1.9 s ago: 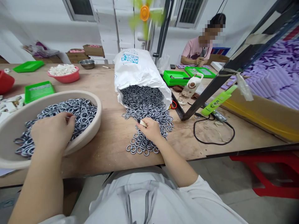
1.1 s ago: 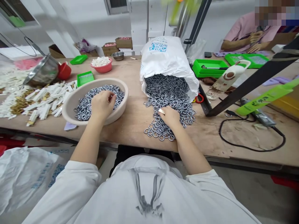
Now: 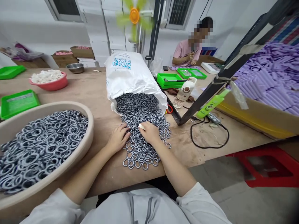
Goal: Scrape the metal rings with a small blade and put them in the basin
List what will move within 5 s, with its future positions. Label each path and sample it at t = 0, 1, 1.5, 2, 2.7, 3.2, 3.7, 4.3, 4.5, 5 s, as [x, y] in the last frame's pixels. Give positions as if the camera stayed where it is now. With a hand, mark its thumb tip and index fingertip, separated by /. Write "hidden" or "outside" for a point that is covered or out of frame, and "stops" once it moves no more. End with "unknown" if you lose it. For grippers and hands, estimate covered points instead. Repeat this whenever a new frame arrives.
small blade with white handle: [141, 126] [144, 128] [149, 127] [135, 156] [134, 165] [131, 159] [127, 171] [122, 149] [125, 151] [129, 160]
handful of metal rings: hidden hidden hidden [126, 156] [126, 168] [123, 168] [122, 172] [106, 169] [105, 175] [118, 181]
left hand: [129, 133]/[130, 130] [129, 135]/[131, 133] [127, 133]/[128, 132] [123, 161]/[125, 160] [126, 167]/[130, 169] [122, 166]/[124, 174] [122, 165]/[122, 174] [106, 167]/[111, 160] [109, 163]/[112, 162] [124, 164]/[126, 176]
right hand: [140, 127]/[139, 126] [143, 128]/[140, 126] [142, 126]/[142, 129] [124, 161]/[129, 161] [126, 167]/[126, 167] [126, 166]/[128, 167] [122, 176]/[133, 179] [123, 151]/[125, 150] [121, 155]/[125, 158] [119, 165]/[123, 162]

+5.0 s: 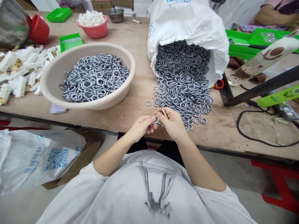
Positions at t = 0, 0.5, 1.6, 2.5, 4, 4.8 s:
small blade with white handle: [164, 113] [159, 116] [163, 109] [154, 114] [159, 117] [152, 122]
left hand: [158, 116]/[155, 128] [157, 117]/[152, 124] [154, 118]/[148, 129] [152, 113]/[150, 122] [152, 116]/[150, 122] [152, 120]/[147, 124]
right hand: [155, 113]/[155, 115] [152, 117]/[154, 116] [159, 110]/[163, 119] [149, 115]/[150, 115] [152, 116]/[148, 118] [150, 124]/[156, 130]

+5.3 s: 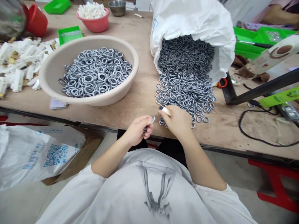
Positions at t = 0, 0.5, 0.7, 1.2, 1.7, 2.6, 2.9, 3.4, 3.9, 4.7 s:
small blade with white handle: [165, 110] [163, 112] [164, 112] [161, 115] [162, 112] [162, 114] [157, 118] [163, 106] [164, 103] [155, 121]
handful of metal rings: [149, 125] [142, 118] [152, 124] [150, 121] [153, 128] [150, 119] [148, 120] [149, 125] [142, 122] [146, 125]
left hand: [156, 121]/[151, 127] [151, 113]/[149, 118] [155, 115]/[155, 123] [155, 112]/[152, 122] [159, 119]/[153, 128] [154, 111]/[151, 119] [153, 111]/[149, 120] [154, 117]/[151, 126] [147, 109]/[146, 115] [152, 116]/[150, 124]
right hand: [160, 110]/[165, 114] [155, 112]/[158, 119] [155, 111]/[157, 119] [157, 116]/[160, 121] [160, 114]/[165, 124] [153, 114]/[157, 115] [153, 120]/[159, 126] [158, 107]/[161, 111] [153, 105]/[157, 109] [150, 122]/[162, 129]

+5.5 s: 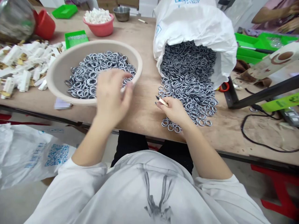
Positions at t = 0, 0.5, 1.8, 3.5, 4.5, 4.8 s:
small blade with white handle: [162, 101] [163, 116] [166, 84] hidden [200, 89] [190, 92]
left hand: [135, 87]/[133, 84] [158, 112]/[155, 123] [156, 114]/[156, 121] [174, 70]/[169, 75] [185, 87]/[179, 89] [176, 94]/[172, 99]
right hand: [158, 104]/[158, 108] [155, 116]/[157, 114] [166, 87]/[164, 87] [214, 85]/[210, 87] [199, 89]/[196, 90] [189, 93]/[187, 89]

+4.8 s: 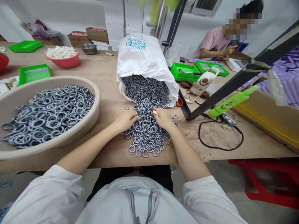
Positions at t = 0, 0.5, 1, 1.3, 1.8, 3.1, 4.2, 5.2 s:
small blade with white handle: [155, 111] [150, 109] [146, 107] [136, 118] [135, 120] [136, 104] [132, 116] [128, 120]
handful of metal rings: hidden [135, 122] [128, 121] [128, 118] [129, 120] [125, 120] [126, 119] [123, 121]
left hand: [140, 117]/[137, 122] [137, 120]/[137, 126] [130, 119]/[132, 117] [129, 114]/[131, 120] [130, 117]/[131, 123] [128, 116]/[127, 122] [128, 113]/[130, 119] [126, 113]/[125, 125]
right hand: [153, 113]/[152, 109] [136, 120]/[136, 119] [141, 109]/[144, 112] [126, 121]/[133, 121] [125, 123]/[129, 119] [130, 105]/[137, 108] [125, 116]/[123, 115] [126, 118]/[136, 125]

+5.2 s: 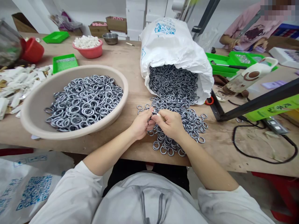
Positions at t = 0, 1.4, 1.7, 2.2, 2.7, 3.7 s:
small blade with white handle: [156, 114] [164, 112] [161, 114] [159, 115] [160, 105] [167, 108]
handful of metal rings: [152, 114] [154, 121] [153, 117] [153, 118] [150, 116] [155, 118]
left hand: [157, 107]/[153, 119] [161, 111]/[158, 121] [160, 111]/[155, 119] [160, 112]/[154, 119] [155, 113]/[158, 110] [161, 111]/[155, 119]
right hand: [155, 112]/[164, 121] [156, 111]/[158, 110] [158, 114]/[164, 119] [156, 117]/[167, 125] [157, 106]/[160, 106] [162, 111]/[161, 115]

